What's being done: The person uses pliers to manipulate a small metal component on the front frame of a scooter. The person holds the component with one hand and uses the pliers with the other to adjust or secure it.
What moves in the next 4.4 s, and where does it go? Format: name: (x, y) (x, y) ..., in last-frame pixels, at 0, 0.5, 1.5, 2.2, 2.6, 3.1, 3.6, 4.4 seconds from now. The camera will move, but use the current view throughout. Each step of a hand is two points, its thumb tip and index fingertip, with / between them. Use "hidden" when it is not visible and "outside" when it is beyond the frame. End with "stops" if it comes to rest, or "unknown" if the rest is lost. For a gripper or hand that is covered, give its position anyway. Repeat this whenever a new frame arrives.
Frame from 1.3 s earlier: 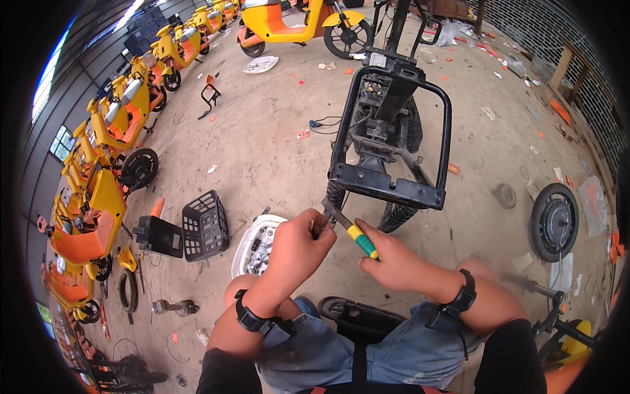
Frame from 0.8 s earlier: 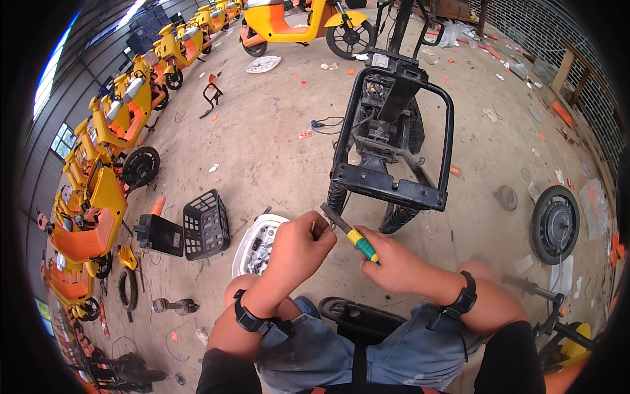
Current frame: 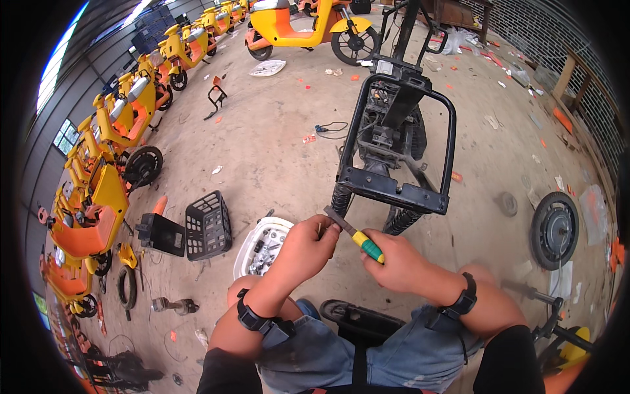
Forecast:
small thin metal component: (321, 230) (316, 228) (320, 225) (321, 226) (320, 226) (319, 226) (322, 224) (340, 238)
left hand: (338, 227)/(335, 231) (339, 220)/(345, 228) (337, 219)/(339, 230) (337, 228)/(342, 230) (337, 228)/(342, 231) (336, 226)/(339, 231) (334, 222)/(336, 227) (338, 213)/(337, 222)
right hand: (367, 256)/(364, 241) (366, 256)/(358, 254) (372, 260)/(362, 219) (372, 260)/(360, 221) (372, 262)/(359, 225) (366, 260)/(360, 224) (363, 253)/(362, 235) (360, 256)/(358, 255)

